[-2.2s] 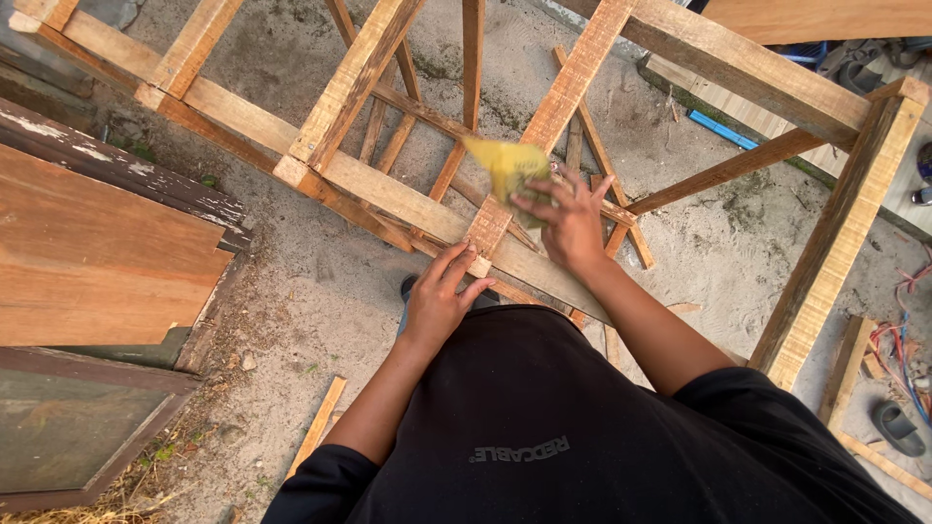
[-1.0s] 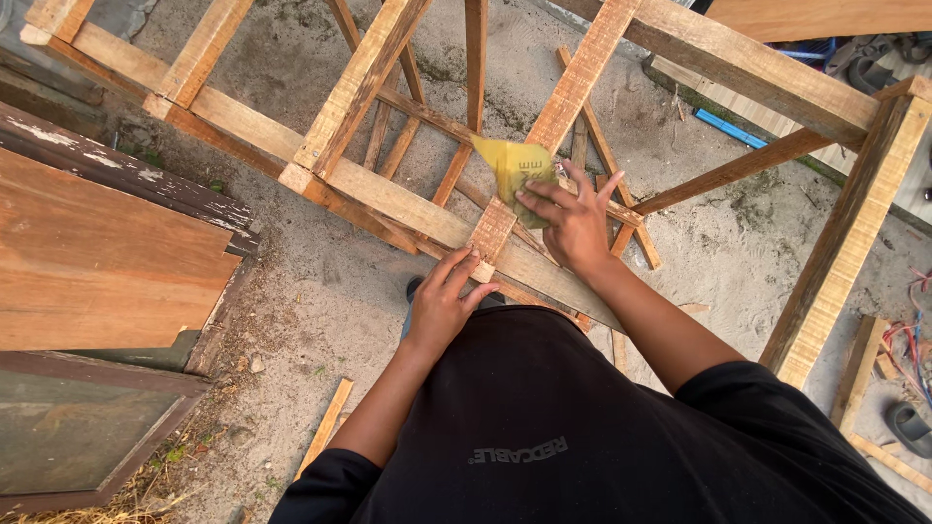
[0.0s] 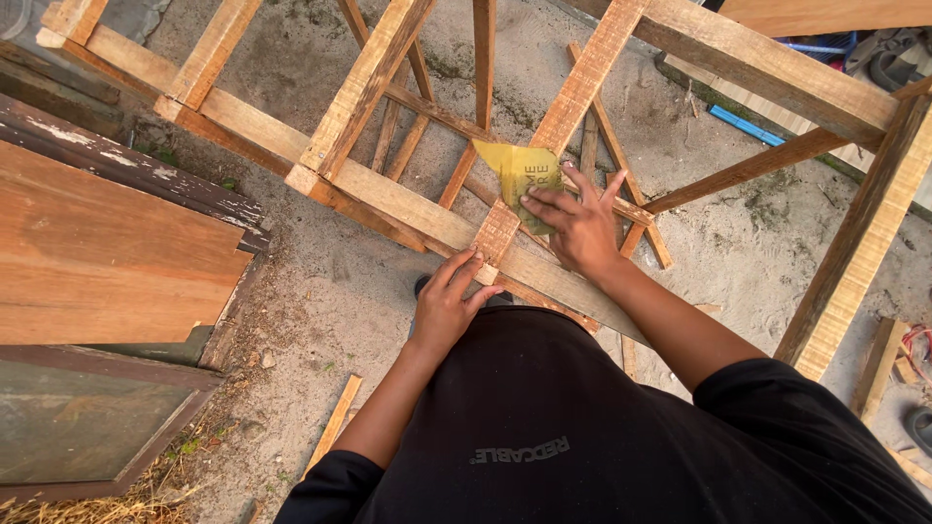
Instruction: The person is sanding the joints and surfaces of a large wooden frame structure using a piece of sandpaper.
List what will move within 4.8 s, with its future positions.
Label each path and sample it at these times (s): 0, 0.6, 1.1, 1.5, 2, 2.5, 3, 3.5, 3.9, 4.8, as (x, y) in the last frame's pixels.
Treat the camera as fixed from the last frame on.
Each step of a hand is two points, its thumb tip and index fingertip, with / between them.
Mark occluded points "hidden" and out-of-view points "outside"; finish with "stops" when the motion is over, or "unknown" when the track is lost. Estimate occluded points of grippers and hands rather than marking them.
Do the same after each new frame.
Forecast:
yellow sandpaper piece: (524, 178) (531, 173) (533, 159) (521, 180) (517, 165) (536, 135) (510, 168) (519, 152) (523, 139) (534, 135)
right hand: (551, 213)/(527, 197) (559, 199)/(531, 189) (558, 198)/(531, 185) (552, 201)/(526, 190) (543, 201)/(516, 186) (546, 191)/(523, 172) (549, 202)/(519, 187) (545, 186)/(517, 177) (544, 179)/(518, 171) (551, 187)/(523, 177)

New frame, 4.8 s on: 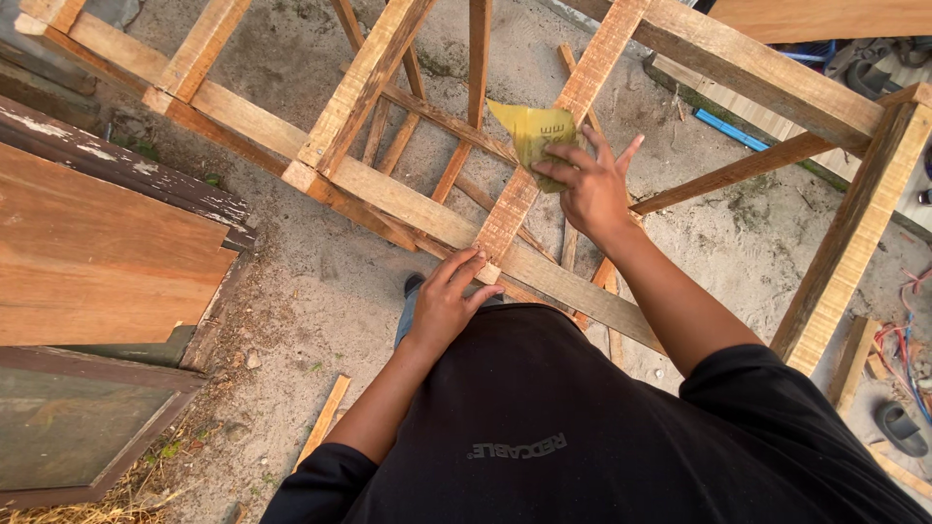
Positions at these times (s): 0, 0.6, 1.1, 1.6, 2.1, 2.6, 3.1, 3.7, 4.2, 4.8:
yellow sandpaper piece: (539, 138) (542, 144) (513, 180) (541, 148) (505, 188) (530, 161) (511, 186) (494, 200) (505, 169) (506, 167)
right hand: (554, 191)/(527, 181) (558, 190)/(533, 182) (551, 203)/(523, 203) (552, 195)/(526, 192) (544, 211)/(517, 207) (549, 200)/(524, 198) (545, 215)/(522, 209) (533, 222)/(507, 218) (534, 203)/(506, 193) (549, 188)/(518, 184)

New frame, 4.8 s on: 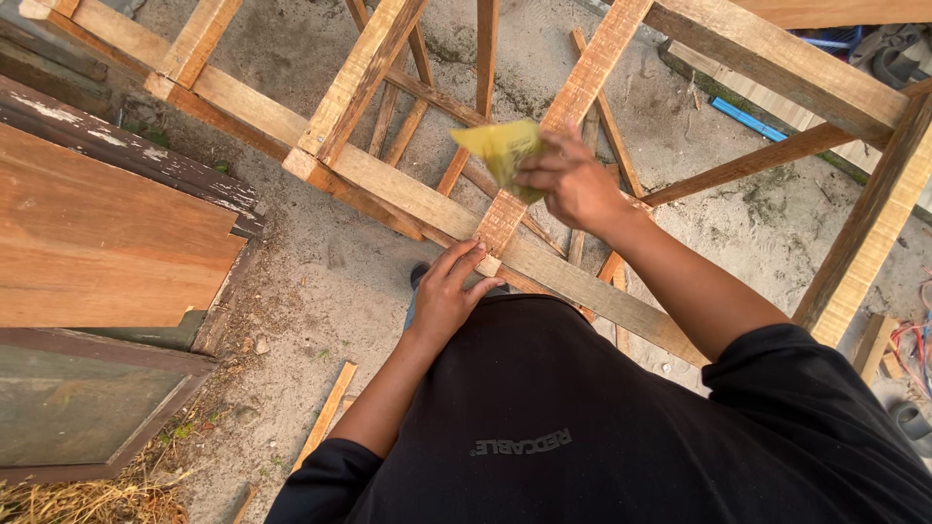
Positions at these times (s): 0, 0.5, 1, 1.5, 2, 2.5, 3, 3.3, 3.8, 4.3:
yellow sandpaper piece: (507, 153) (545, 104) (534, 117) (524, 122) (555, 106) (545, 121) (543, 124) (532, 137) (555, 105) (543, 125)
right hand: (550, 174)/(519, 170) (555, 140)/(539, 135) (568, 135)/(536, 134) (570, 136)/(534, 134) (572, 138)/(548, 138) (577, 133)/(550, 130) (580, 144)/(551, 139) (567, 155)/(540, 148) (571, 137)/(545, 139) (563, 157)/(542, 147)

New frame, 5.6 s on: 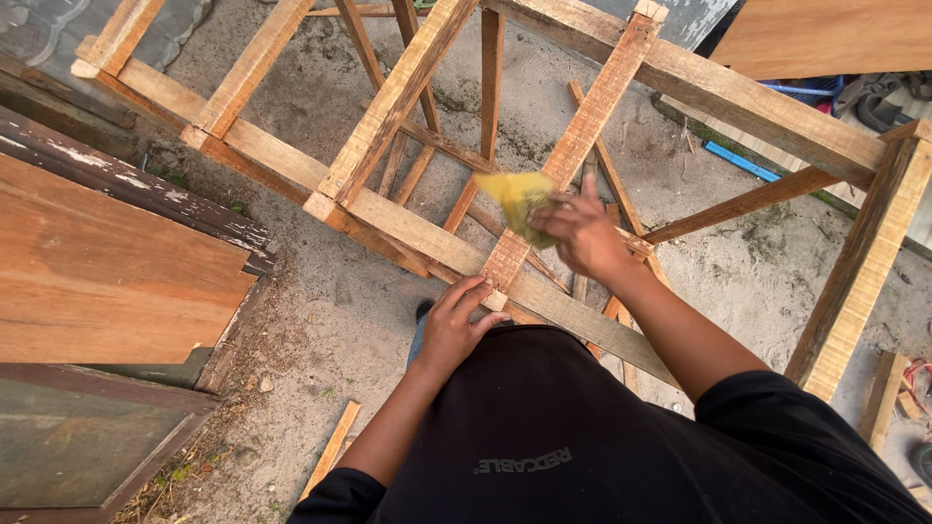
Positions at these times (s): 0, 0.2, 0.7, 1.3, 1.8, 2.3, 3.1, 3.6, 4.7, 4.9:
yellow sandpaper piece: (523, 201) (536, 187) (506, 221) (504, 217) (489, 240) (493, 239) (503, 245) (522, 227) (503, 213) (487, 241)
right hand: (561, 228)/(532, 219) (559, 221)/(537, 218) (548, 251)/(522, 240) (528, 261)/(507, 249) (531, 262)/(504, 257) (533, 272)/(508, 262) (541, 284)/(517, 276) (542, 267)/(522, 261) (532, 254)/(505, 250) (528, 257)/(503, 259)

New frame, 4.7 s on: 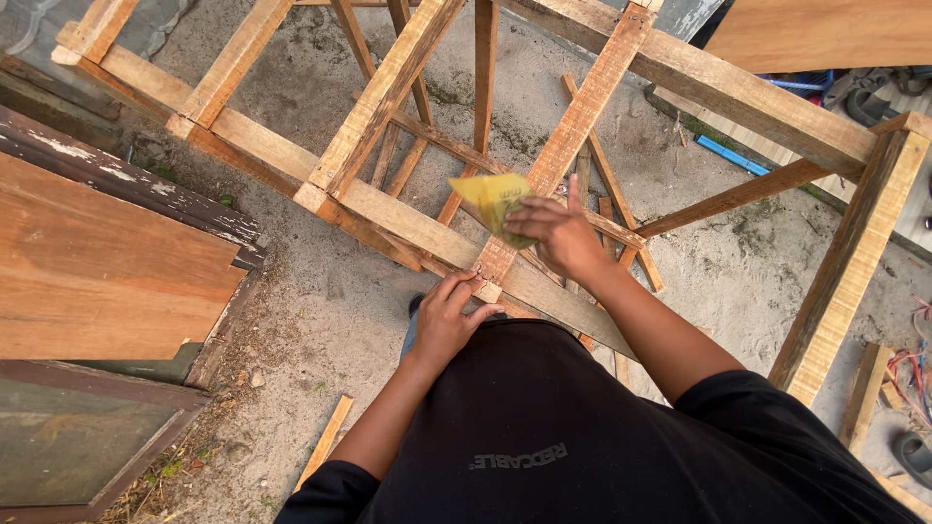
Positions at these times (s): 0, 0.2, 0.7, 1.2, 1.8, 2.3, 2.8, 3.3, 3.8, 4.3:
yellow sandpaper piece: (498, 202) (482, 231) (487, 224) (515, 200) (528, 182) (530, 179) (533, 178) (561, 134) (571, 120) (563, 124)
right hand: (527, 244)/(501, 240) (524, 248)/(498, 250) (533, 252)/(504, 249) (529, 240)/(512, 240) (546, 221)/(525, 222) (554, 210)/(533, 211) (566, 195)/(536, 199) (568, 156)/(542, 169) (577, 147)/(552, 149) (584, 143)/(555, 145)

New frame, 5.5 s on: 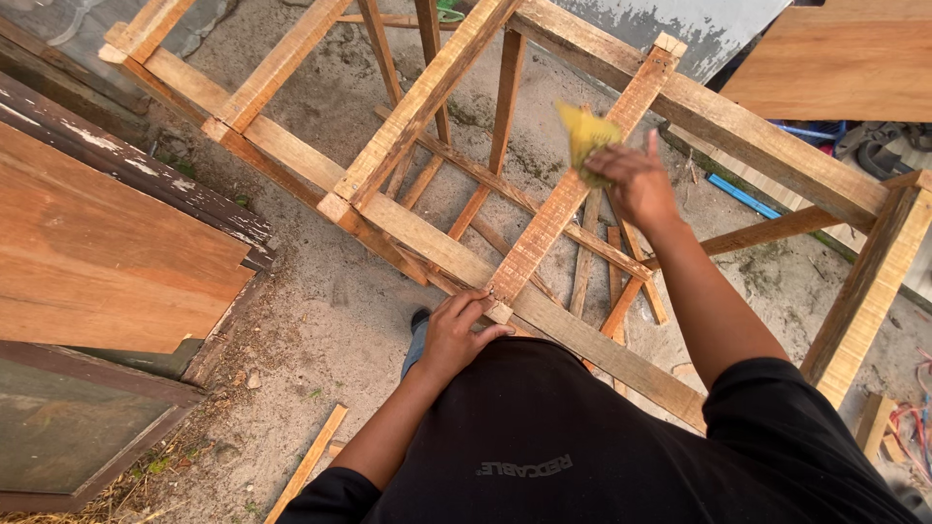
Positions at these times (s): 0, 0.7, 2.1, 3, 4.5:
yellow sandpaper piece: (588, 138) (562, 170) (504, 252) (514, 244) (397, 219)
left hand: (517, 331)/(496, 299) (516, 332)/(495, 303) (519, 304)/(502, 262) (479, 277)/(510, 262) (373, 257)/(399, 231)
right hand: (605, 153)/(572, 159) (593, 185)/(561, 187) (524, 294)/(513, 278) (511, 336)/(507, 305) (424, 296)/(447, 253)

